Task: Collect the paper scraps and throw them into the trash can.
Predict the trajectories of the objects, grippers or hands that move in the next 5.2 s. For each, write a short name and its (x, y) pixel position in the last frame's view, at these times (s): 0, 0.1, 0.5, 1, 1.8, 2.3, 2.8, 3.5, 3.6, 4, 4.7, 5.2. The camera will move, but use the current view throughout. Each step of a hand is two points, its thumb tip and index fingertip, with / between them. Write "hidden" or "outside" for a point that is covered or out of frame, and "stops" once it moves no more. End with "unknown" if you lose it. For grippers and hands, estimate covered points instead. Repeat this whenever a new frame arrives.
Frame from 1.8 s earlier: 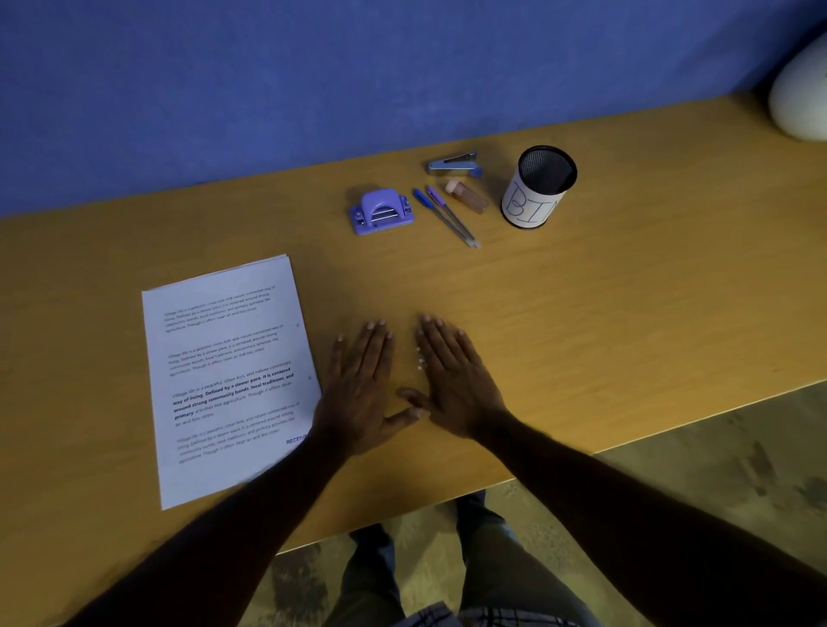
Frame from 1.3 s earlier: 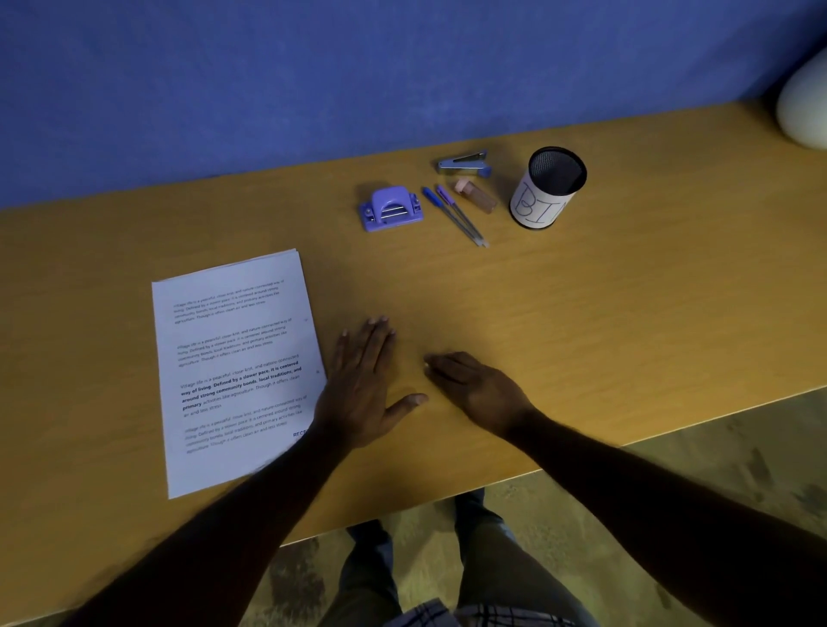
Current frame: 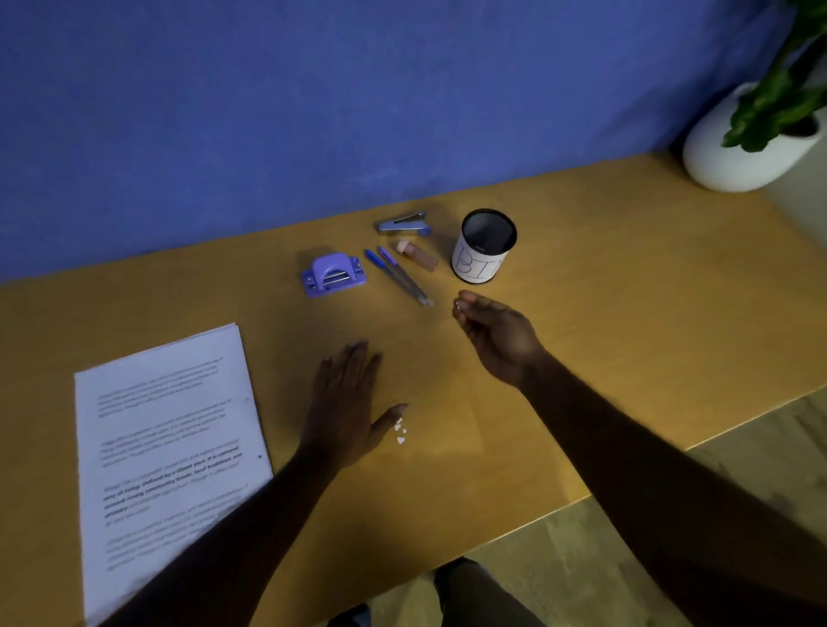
small white paper scraps: (459, 306) (474, 270) (487, 233) (395, 426) (395, 426) (395, 426) (395, 426) (398, 434) (398, 434) (397, 436) (397, 429) (430, 345)
left hand: (404, 402)/(373, 361) (414, 383)/(382, 347) (425, 356)/(397, 314) (421, 354)/(394, 316) (391, 374)/(369, 343) (395, 462)/(364, 385) (400, 483)/(373, 398) (381, 452)/(382, 416) (385, 449)/(389, 423) (392, 438)/(389, 427) (391, 418)/(389, 417) (425, 342)/(432, 342)
right hand: (462, 310)/(461, 297) (479, 276)/(477, 263) (500, 224)/(488, 221) (493, 221)/(484, 220) (497, 214)/(490, 207) (422, 396)/(418, 356) (404, 454)/(409, 398) (399, 454)/(403, 420) (401, 448)/(403, 423) (399, 441)/(397, 429) (404, 417)/(404, 424) (444, 339)/(433, 344)

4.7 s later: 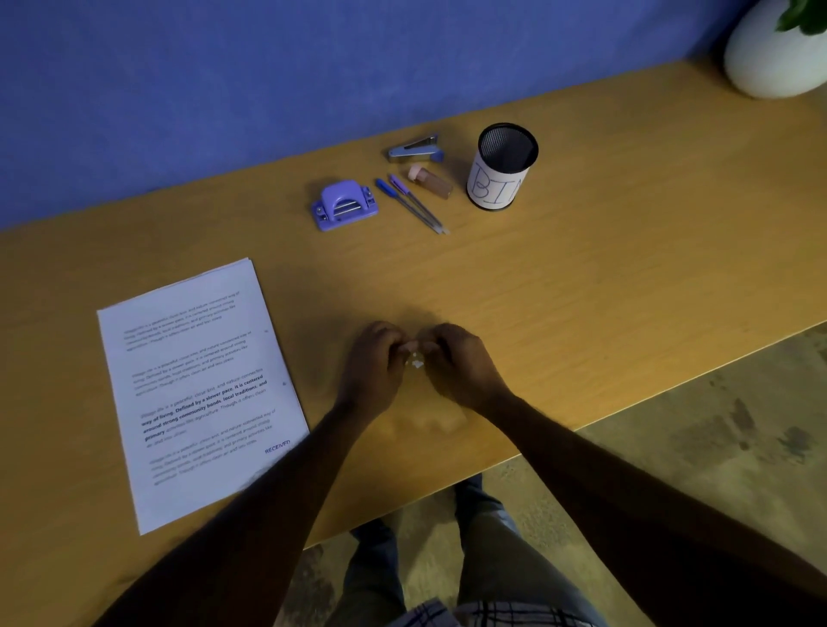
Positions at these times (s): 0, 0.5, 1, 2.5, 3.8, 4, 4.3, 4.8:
small white paper scraps: (416, 358) (447, 268) (509, 132) (414, 360) stops
left hand: (410, 345)/(407, 345) (442, 264)/(449, 263) (501, 132)/(498, 141) (431, 201)/(433, 194) (386, 333)/(386, 312) (387, 351)/(387, 326) (389, 353)/(384, 332) (390, 353)/(383, 334)
right hand: (423, 343)/(423, 350) (462, 259)/(451, 263) (527, 124)/(519, 126) (477, 241)/(469, 225) (429, 365)/(431, 319) (446, 343)/(448, 297) (430, 369)/(436, 317) (425, 385)/(427, 327)

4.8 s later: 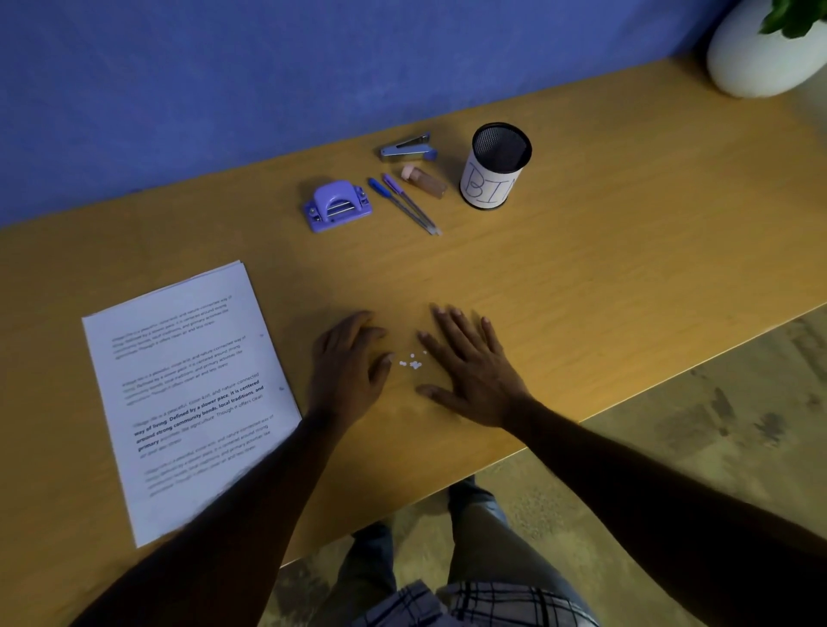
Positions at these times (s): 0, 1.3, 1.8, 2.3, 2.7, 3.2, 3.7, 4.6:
left hand: (388, 356)/(380, 336) (389, 359)/(389, 339) (401, 369)/(405, 344) (408, 367)/(408, 359) (404, 368)/(404, 365) (401, 362)/(399, 364) (410, 292)/(409, 295) (493, 128)/(493, 131)
right hand: (423, 387)/(425, 329) (405, 408)/(417, 349) (419, 369)/(422, 343) (418, 373)/(420, 349) (413, 369)/(414, 360) (416, 363)/(416, 360) (445, 297)/(438, 299) (512, 124)/(513, 132)

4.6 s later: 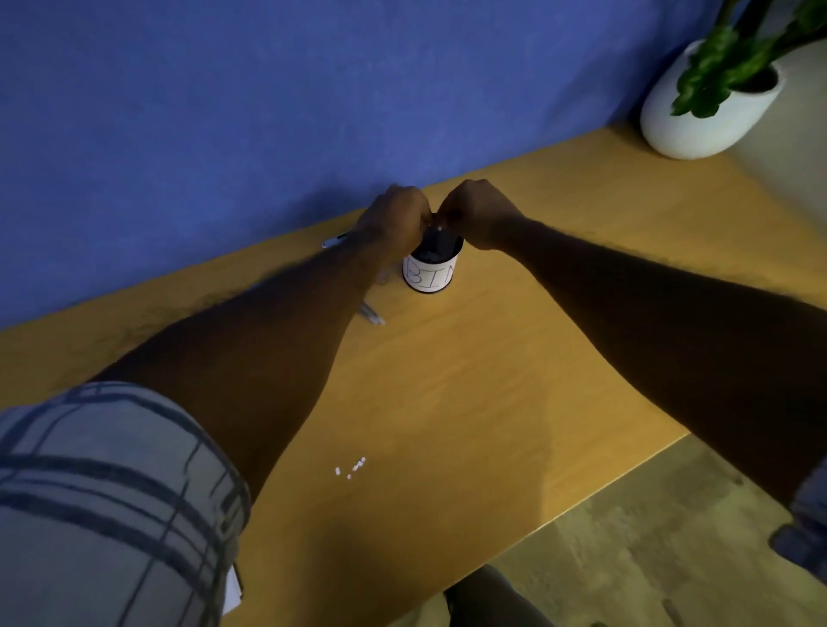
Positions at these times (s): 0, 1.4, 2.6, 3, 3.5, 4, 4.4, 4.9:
small white paper scraps: (353, 467) (353, 467) (344, 470) (348, 467) (372, 380) (434, 223) (438, 226) (348, 473)
left hand: (419, 224)/(422, 224) (322, 452)/(331, 430) (333, 476)/(332, 472) (332, 474)/(328, 473) (324, 392)/(323, 398) (420, 210)/(415, 219) (427, 222)/(428, 219) (407, 223)/(421, 212)
right hand: (439, 216)/(444, 222) (387, 448)/(383, 414) (337, 481)/(343, 470) (343, 476)/(350, 467) (400, 382)/(399, 382) (448, 220)/(448, 223) (444, 223)/(449, 217) (456, 222)/(445, 219)

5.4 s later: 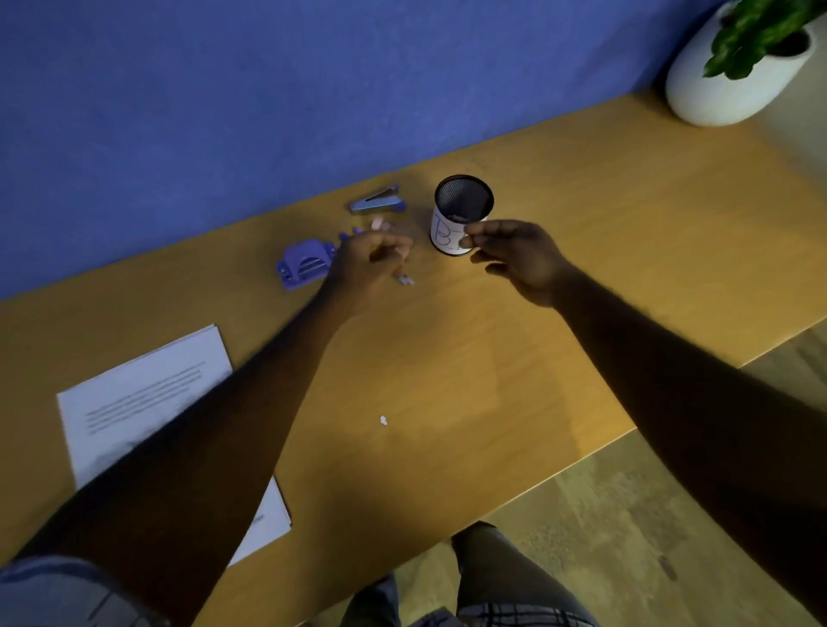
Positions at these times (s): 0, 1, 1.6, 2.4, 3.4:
small white paper scraps: (384, 420) (382, 426) (420, 357) (448, 329) (469, 192)
left hand: (399, 251)/(406, 244) (343, 382)/(344, 373) (349, 401)/(351, 391) (391, 415)/(390, 413) (456, 181)/(458, 183)
right hand: (480, 239)/(466, 231) (383, 434)/(380, 425) (417, 365)/(420, 365) (448, 328)/(449, 335) (477, 195)/(479, 192)

